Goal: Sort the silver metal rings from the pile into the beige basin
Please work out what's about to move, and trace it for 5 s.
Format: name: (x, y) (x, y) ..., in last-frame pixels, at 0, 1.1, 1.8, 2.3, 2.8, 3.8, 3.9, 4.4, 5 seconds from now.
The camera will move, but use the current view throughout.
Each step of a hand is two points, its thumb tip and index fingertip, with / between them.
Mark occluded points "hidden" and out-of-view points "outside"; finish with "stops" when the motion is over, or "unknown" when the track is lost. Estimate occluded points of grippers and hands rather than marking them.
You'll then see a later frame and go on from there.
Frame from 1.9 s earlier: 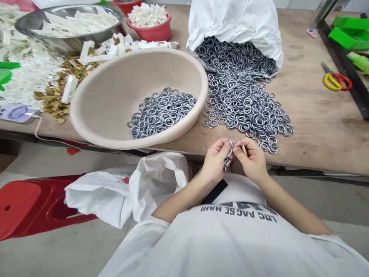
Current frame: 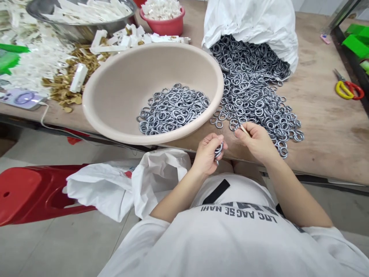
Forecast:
small craft knife with pale handle: (244, 129) (255, 151) (261, 138) (216, 94) (219, 130) (262, 143) (252, 153) (241, 152) (232, 129)
bunch of silver rings: (219, 152) (244, 160) (247, 168) (171, 82) hidden hidden hidden hidden hidden
silver ring: (238, 131) (253, 146) (257, 160) hidden hidden hidden hidden hidden hidden
silver ring: hidden hidden hidden hidden hidden (245, 148) (244, 147) (240, 147) (220, 144)
left hand: (224, 135)/(218, 144) (254, 140)/(250, 150) (258, 152)/(251, 162) (189, 83)/(181, 88) (205, 131)/(201, 126) (248, 141)/(243, 154) (248, 140)/(242, 154) (243, 140)/(237, 152) (221, 139)/(225, 135)
right hand: (233, 131)/(238, 137) (252, 155)/(261, 162) (258, 143)/(262, 153) (206, 99)/(209, 99) (224, 131)/(223, 130) (253, 148)/(252, 146) (249, 156)/(249, 157) (238, 157)/(246, 165) (233, 132)/(234, 131)

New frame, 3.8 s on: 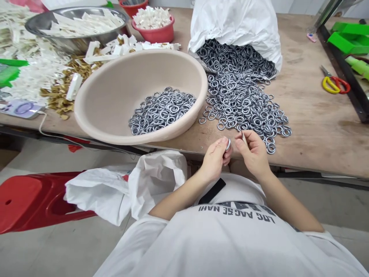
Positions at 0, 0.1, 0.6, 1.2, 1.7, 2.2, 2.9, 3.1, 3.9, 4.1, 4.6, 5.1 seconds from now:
small craft knife with pale handle: (244, 138) (236, 149) (226, 149) (221, 128) (230, 142) (227, 147) (232, 134) (222, 149) (218, 145) (216, 149) (216, 150) (221, 122)
silver ring: (228, 145) (227, 143) (224, 144) (206, 142) hidden hidden hidden hidden hidden hidden hidden hidden
silver ring: hidden hidden hidden hidden (218, 140) (218, 144) (221, 152) (212, 145) (207, 145) (207, 145) (210, 145) hidden
left hand: (229, 137)/(227, 151) (229, 136)/(226, 150) (226, 137)/(222, 149) (206, 137)/(211, 134) (218, 135)/(221, 145) (218, 136)/(218, 152) (220, 140)/(218, 156) (213, 136)/(213, 152) (207, 135)/(209, 152) (206, 135)/(207, 151) (209, 136)/(209, 152) (208, 138)/(215, 143)
right hand: (235, 144)/(236, 143) (231, 152)/(234, 153) (222, 154)/(232, 161) (222, 130)/(223, 130) (219, 147)/(223, 142) (222, 149)/(226, 152) (229, 140)/(235, 149) (220, 150)/(228, 156) (216, 147)/(224, 154) (212, 154)/(220, 159) (212, 153)/(222, 159) (221, 125)/(224, 123)

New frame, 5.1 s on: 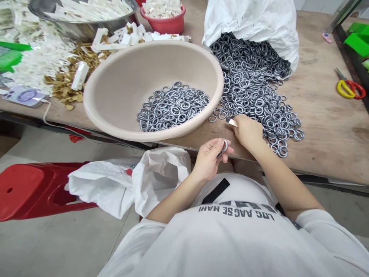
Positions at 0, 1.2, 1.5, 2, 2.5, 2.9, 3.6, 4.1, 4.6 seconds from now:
small craft knife with pale handle: (232, 122) (245, 139) (246, 139) (240, 146) (239, 151) (233, 152) (217, 124) (241, 138) (244, 141)
bunch of silver rings: (222, 150) (227, 146) (228, 145) hidden hidden hidden (212, 150) hidden hidden
silver ring: hidden (235, 138) (234, 140) (234, 142) (229, 147) (230, 146) hidden hidden hidden
left hand: (224, 139)/(229, 143) (231, 138)/(233, 147) (237, 142)/(234, 144) (232, 138)/(234, 151) (227, 136)/(228, 152) (226, 137)/(228, 153) (211, 135)/(216, 140) (231, 138)/(230, 145) (231, 137)/(230, 152)
right hand: (233, 124)/(235, 123) (236, 140)/(236, 141) (236, 141)/(236, 139) (231, 150)/(233, 145) (232, 154)/(237, 155) (229, 155)/(240, 161) (221, 122)/(219, 121) (232, 141)/(233, 146) (237, 145)/(237, 144)

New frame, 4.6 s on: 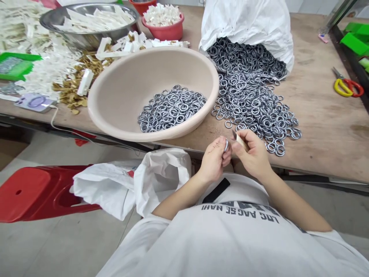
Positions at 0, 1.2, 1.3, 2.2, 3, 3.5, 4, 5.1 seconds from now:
small craft knife with pale handle: (239, 139) (228, 124) (236, 124) (235, 147) (228, 149) (237, 131) (239, 130) (240, 144)
bunch of silver rings: hidden (212, 149) (213, 149) (221, 154) (220, 154) (220, 152) (216, 152) (220, 146)
silver ring: (228, 125) (229, 124) (229, 124) (224, 144) (223, 143) hidden hidden hidden
left hand: (226, 136)/(226, 151) (214, 136)/(219, 137) (215, 134)/(218, 141) (223, 135)/(223, 150) (223, 134)/(222, 148) (222, 139)/(225, 150) (218, 135)/(217, 145) (232, 136)/(229, 145)
right hand: (232, 143)/(233, 142) (230, 126)/(229, 126) (230, 127)/(229, 129) (229, 150)/(231, 150) (223, 152)/(228, 159) (234, 134)/(240, 128) (236, 133)/(240, 131) (232, 146)/(231, 147)

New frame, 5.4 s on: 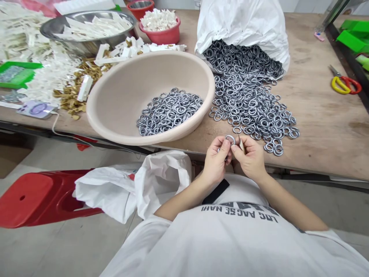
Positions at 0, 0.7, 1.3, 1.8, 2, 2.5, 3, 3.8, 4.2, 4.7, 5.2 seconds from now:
small craft knife with pale handle: (242, 145) (241, 143) (230, 152) (239, 139) (242, 132) (242, 130) (238, 141) (236, 147) (230, 149) (223, 153) (224, 154)
bunch of silver rings: (220, 151) (227, 162) (223, 159) (231, 162) (225, 157) (217, 153) (218, 147) (224, 165) (217, 162) (215, 164) (217, 165)
silver ring: (230, 140) (231, 150) (226, 146) (234, 157) (228, 151) hidden hidden hidden hidden hidden hidden
silver ring: (237, 130) (237, 130) (237, 130) (237, 130) (237, 130) (231, 132) (231, 145) (229, 147) (219, 145) (219, 146) (221, 148)
left hand: (228, 139)/(229, 144) (232, 143)/(232, 153) (226, 139)/(227, 152) (234, 150)/(232, 163) (229, 146)/(229, 159) (221, 137)/(223, 141) (229, 143)/(229, 138) (227, 142)/(229, 151) (219, 136)/(220, 150) stops
right hand: (231, 146)/(230, 144) (232, 145)/(231, 143) (227, 156)/(232, 161) (238, 142)/(240, 151) (238, 134)/(241, 134) (233, 131)/(233, 135) (231, 138)/(231, 145) (224, 151)/(227, 145) (227, 152)/(230, 148) (222, 158)/(226, 154) (224, 158)/(226, 156)

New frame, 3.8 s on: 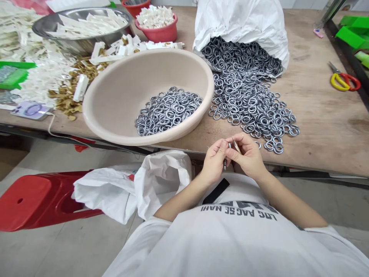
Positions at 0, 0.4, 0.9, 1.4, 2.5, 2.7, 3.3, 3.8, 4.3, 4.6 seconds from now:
small craft knife with pale handle: (236, 146) (231, 148) (223, 152) (224, 153) (239, 145) (252, 127) (246, 136) (241, 147) (236, 151) (230, 154)
bunch of silver rings: (225, 164) (217, 161) (216, 164) (217, 164) (223, 168) (221, 160) (223, 147) (227, 163) (224, 162) (223, 164)
silver ring: (229, 145) (219, 144) (219, 145) (222, 147) (229, 156) hidden hidden hidden hidden hidden
silver ring: hidden hidden hidden hidden hidden hidden (236, 136) (234, 144) (227, 148) (227, 147)
left hand: (227, 141)/(230, 150) (219, 135)/(220, 149) (219, 136)/(221, 149) (220, 138)/(222, 150) (229, 147)/(227, 159) (227, 144)/(222, 156) (235, 137)/(232, 142) (232, 141)/(235, 149) (228, 139)/(228, 154) (228, 140)/(227, 154)
right hand: (225, 150)/(227, 144) (227, 150)/(230, 147) (223, 157)/(226, 153) (225, 157)/(227, 155) (229, 144)/(231, 147) (246, 130)/(249, 125) (236, 137)/(239, 131) (230, 153)/(231, 143) (233, 154)/(236, 149) (229, 158)/(233, 155)

